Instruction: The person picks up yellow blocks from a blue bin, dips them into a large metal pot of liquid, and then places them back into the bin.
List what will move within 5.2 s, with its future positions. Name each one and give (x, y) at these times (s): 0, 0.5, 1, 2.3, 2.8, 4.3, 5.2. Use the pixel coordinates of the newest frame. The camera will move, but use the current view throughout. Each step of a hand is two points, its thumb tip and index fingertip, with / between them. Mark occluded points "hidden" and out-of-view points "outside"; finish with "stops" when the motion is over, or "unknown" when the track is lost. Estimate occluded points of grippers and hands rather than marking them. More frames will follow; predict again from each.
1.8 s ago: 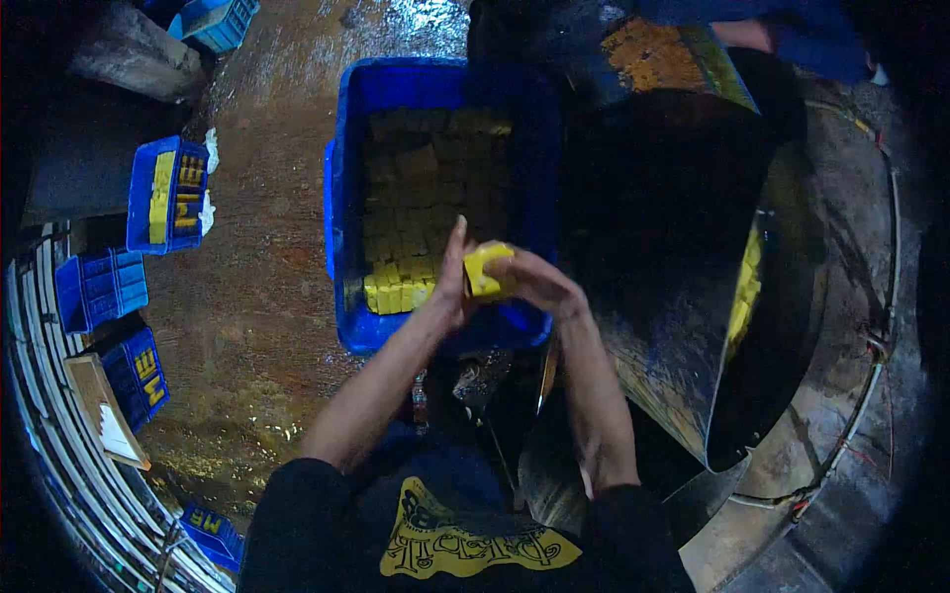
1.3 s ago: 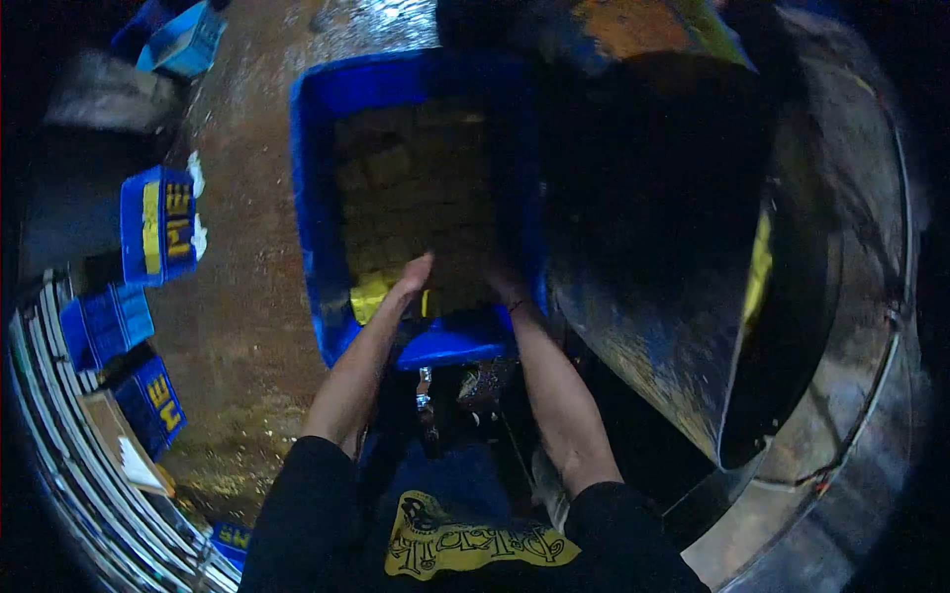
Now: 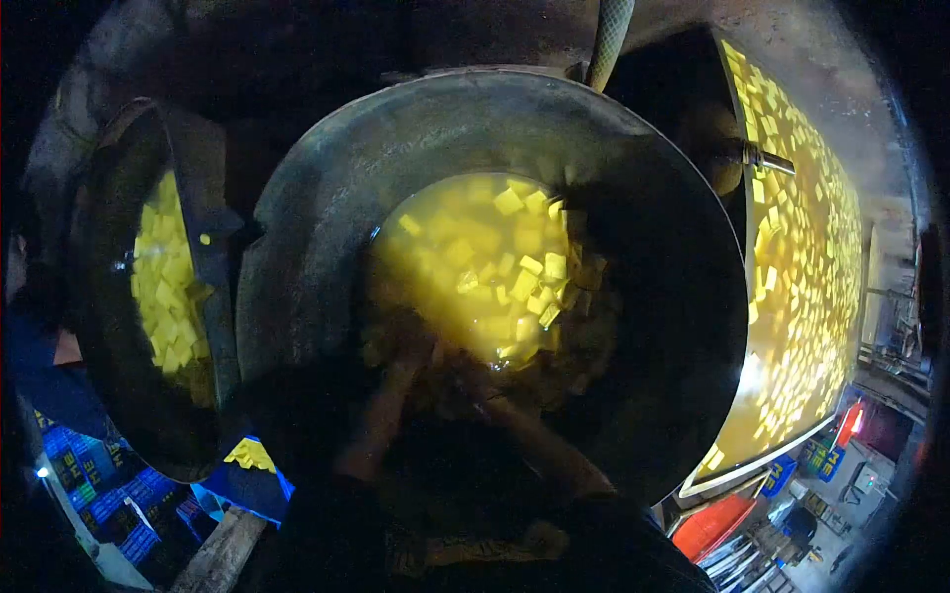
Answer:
stack of yellow tofu blocks: hidden hidden (458, 255) (426, 255) (388, 231) (222, 522) (283, 469)
left hand: (435, 343)/(433, 334) (464, 260)/(462, 249) (465, 258)/(466, 237) (407, 241)/(424, 230) (413, 235)/(393, 218) (218, 515)/(211, 497) (274, 469)/(282, 463)
right hand: (448, 363)/(448, 348) (501, 208)/(517, 201) (512, 229)/(505, 217) (511, 202)/(525, 178) (454, 219)/(458, 195) (220, 542)/(207, 521) (264, 475)/(269, 460)

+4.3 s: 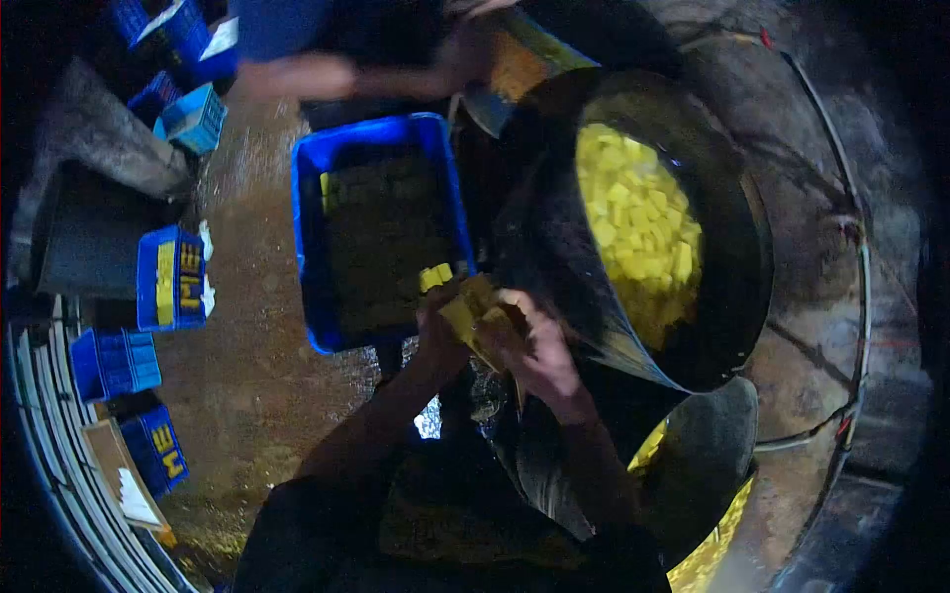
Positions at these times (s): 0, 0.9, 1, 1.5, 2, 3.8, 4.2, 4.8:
stack of yellow tofu blocks: (478, 314) (369, 294) (375, 288) hidden hidden hidden hidden hidden
stack of yellow tofu blocks: hidden hidden hidden hidden hidden (652, 457) (667, 454) (716, 403)
left hand: (445, 284)/(472, 273) (353, 275)/(356, 281) (360, 286)/(360, 289) (706, 366)/(711, 337) (594, 477)/(595, 470) (645, 439)/(646, 443) (674, 457)/(670, 449) (723, 392)/(728, 382)
right hand: (477, 331)/(493, 294) (363, 272)/(371, 271) (381, 264)/(386, 263) (676, 488)/(686, 463) (588, 488)/(588, 485) (669, 474)/(674, 460) (638, 453)/(644, 449) (674, 459)/(673, 452)

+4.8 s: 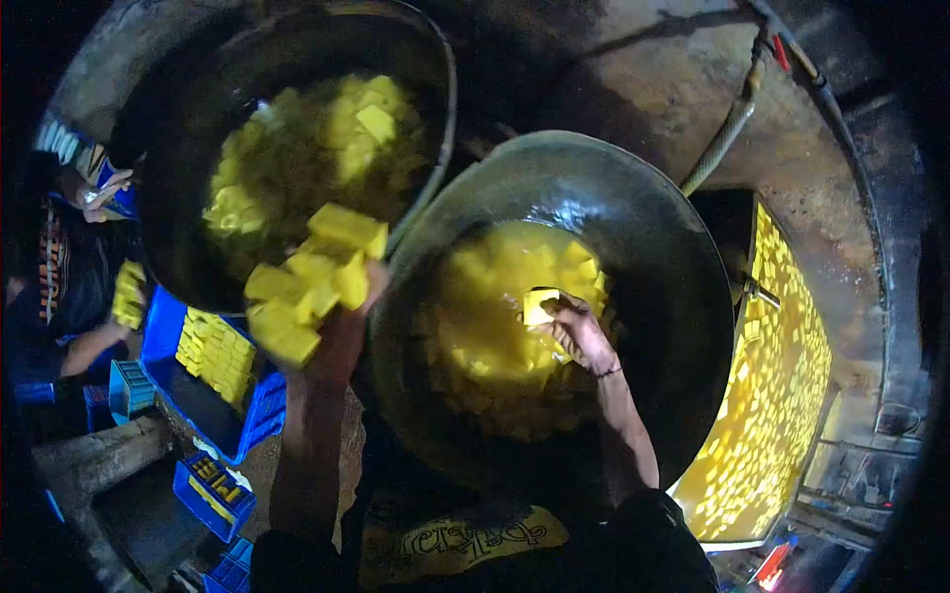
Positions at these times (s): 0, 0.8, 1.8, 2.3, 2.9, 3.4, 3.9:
stack of yellow tofu blocks: (313, 282) (157, 434) (261, 399) (247, 393) (195, 397) (271, 363) hidden
left hand: (282, 273)/(314, 238) (152, 411)/(142, 412) (303, 394)/(278, 380) (233, 390)/(253, 366) (183, 385)/(197, 373) (244, 356)/(258, 358) (222, 346)/(217, 341)
right hand: (554, 306)/(547, 299) (215, 364)/(219, 335) (516, 351)/(521, 331) (254, 445)/(226, 411) (179, 402)/(192, 392) (260, 349)/(257, 333) (208, 393)/(220, 364)

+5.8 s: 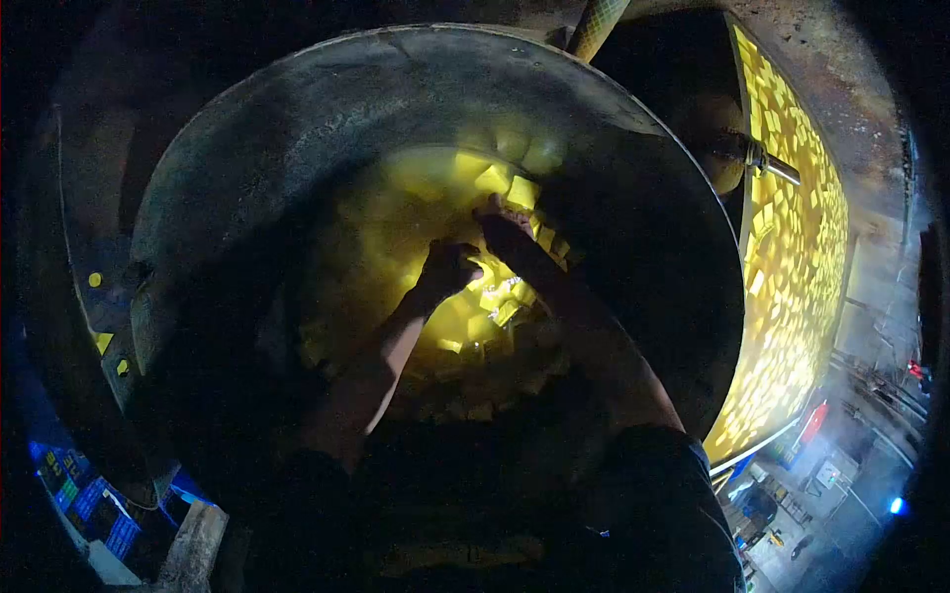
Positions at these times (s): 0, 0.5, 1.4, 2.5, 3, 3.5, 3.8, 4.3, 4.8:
stack of yellow tofu blocks: hidden (450, 255) (452, 290) (432, 271) (345, 226) (175, 384) (174, 552) (195, 526) (207, 488)
left hand: (479, 267)/(475, 252) (454, 244)/(459, 241) (430, 275)/(442, 268) (424, 257)/(433, 242) (351, 223)/(339, 201) (192, 420)/(129, 378) (158, 567)/(139, 541) (187, 532)/(178, 517) (196, 506)/(191, 488)
right hand: (487, 226)/(481, 216) (540, 226)/(524, 215) (489, 259)/(473, 247) (465, 198)/(472, 172) (454, 175)/(453, 160) (437, 194)/(425, 203) (234, 535)/(203, 509) (193, 560)/(180, 542) (197, 502)/(203, 495)

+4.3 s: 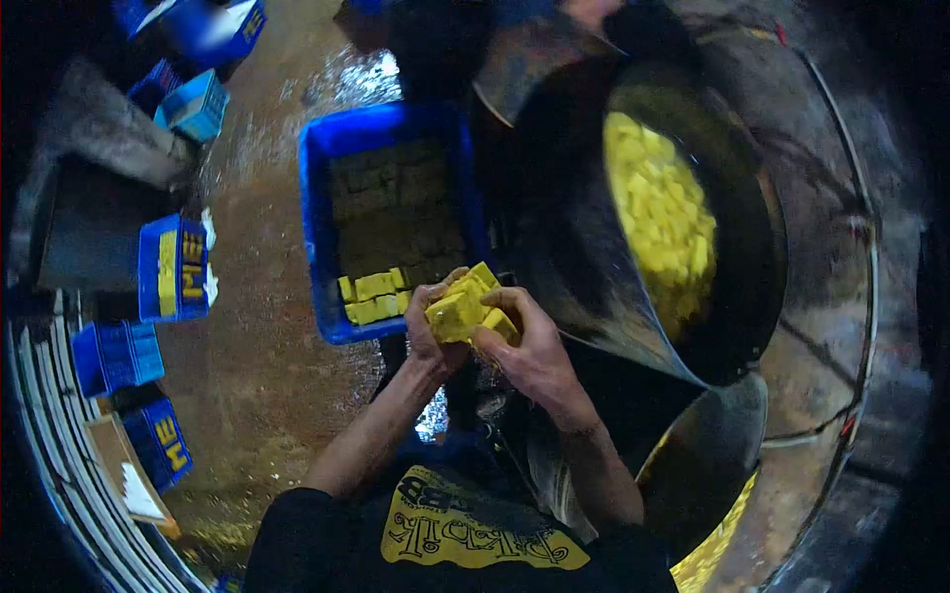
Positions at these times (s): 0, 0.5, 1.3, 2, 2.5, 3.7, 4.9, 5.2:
stack of yellow tofu blocks: (466, 305) (379, 255) (392, 272) hidden hidden hidden hidden hidden
stack of yellow tofu blocks: hidden hidden hidden hidden hidden hidden (636, 414) (663, 431)
large round metal pot: (661, 467) (661, 467) (661, 467) (663, 461) (675, 464) (666, 440) stops
left hand: (440, 281)/(467, 267) (333, 225)/(377, 226) (377, 259)/(362, 251) (677, 474)/(675, 445) (697, 440)/(704, 419) (585, 410)/(588, 407) (646, 416)/(642, 411) (672, 429)/(671, 422)
right hand: (470, 330)/(486, 297) (363, 240)/(361, 245) (607, 372)/(609, 349) (659, 562)/(657, 560) (650, 565)/(654, 565) (600, 451)/(598, 449) (651, 425)/(655, 415) (663, 440)/(667, 434)

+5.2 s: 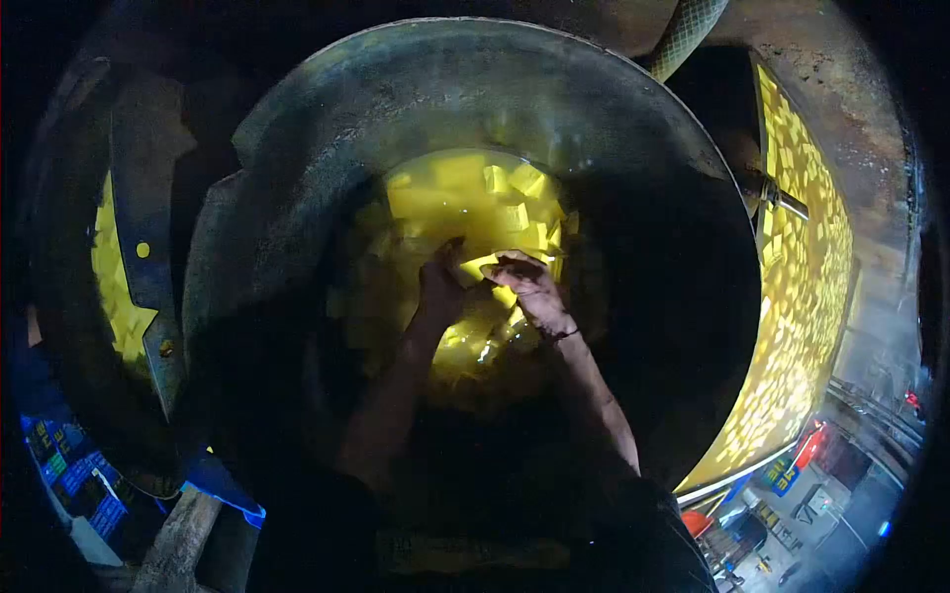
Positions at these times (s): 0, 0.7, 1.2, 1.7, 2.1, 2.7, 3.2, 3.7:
stack of yellow tofu blocks: (471, 271) (383, 242) (356, 210) (218, 352) (167, 555) (175, 535) (196, 486) (228, 411)
left hand: (472, 259)/(470, 241) (391, 236)/(384, 217) (315, 183)/(354, 159) (153, 345)/(186, 280) (139, 553)/(128, 515) (166, 524)/(157, 502) (186, 473)/(185, 464) (224, 407)/(218, 401)
right hand: (495, 273)/(495, 251) (423, 238)/(416, 219) (397, 250)/(387, 228) (372, 239)/(386, 223) (387, 281)/(380, 268) (189, 560)/(176, 545) (192, 499)/(185, 476) (185, 425)/(186, 411)

